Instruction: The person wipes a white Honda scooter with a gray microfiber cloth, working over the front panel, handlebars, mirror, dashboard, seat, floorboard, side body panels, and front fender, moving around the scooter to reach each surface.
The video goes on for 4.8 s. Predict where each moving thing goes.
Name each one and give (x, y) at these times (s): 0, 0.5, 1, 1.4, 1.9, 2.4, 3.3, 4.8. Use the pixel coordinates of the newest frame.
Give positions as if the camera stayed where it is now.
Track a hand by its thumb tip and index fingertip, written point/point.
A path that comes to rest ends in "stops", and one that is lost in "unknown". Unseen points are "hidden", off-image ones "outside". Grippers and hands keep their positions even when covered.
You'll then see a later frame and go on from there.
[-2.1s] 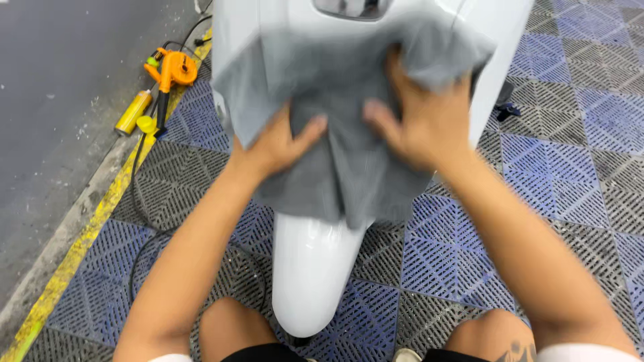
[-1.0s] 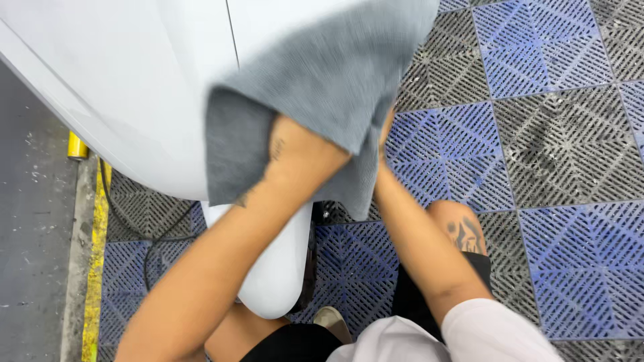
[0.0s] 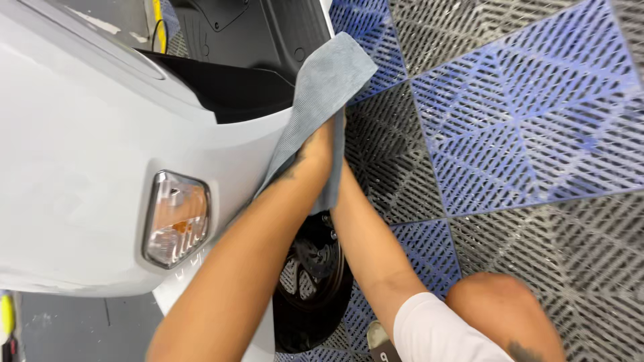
gray microfiber cloth: (317, 111) (320, 119) (270, 166) (330, 113) (120, 250) (261, 182) (59, 270) (159, 238)
left hand: (344, 120)/(327, 85) (331, 151)/(315, 115) (298, 171)/(277, 130) (335, 138)/(322, 104) (206, 243)/(176, 209) (290, 173)/(270, 137) (105, 254)/(45, 224) (186, 239)/(147, 214)

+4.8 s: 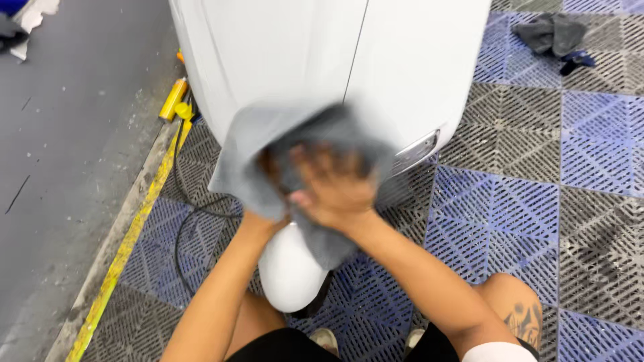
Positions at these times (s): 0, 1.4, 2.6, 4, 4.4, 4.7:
gray microfiber cloth: (302, 166) (269, 11) (252, 1) (239, 11) (327, 196) (274, 126)
left hand: (304, 178)/(293, 144) (263, 5)/(260, 19) outside (239, 27)/(219, 27) (317, 171)/(317, 176) (262, 111)/(261, 115)
right hand: (289, 187)/(298, 138) outside outside (346, 80)/(351, 87) (271, 161)/(275, 154) (329, 192)/(329, 187)

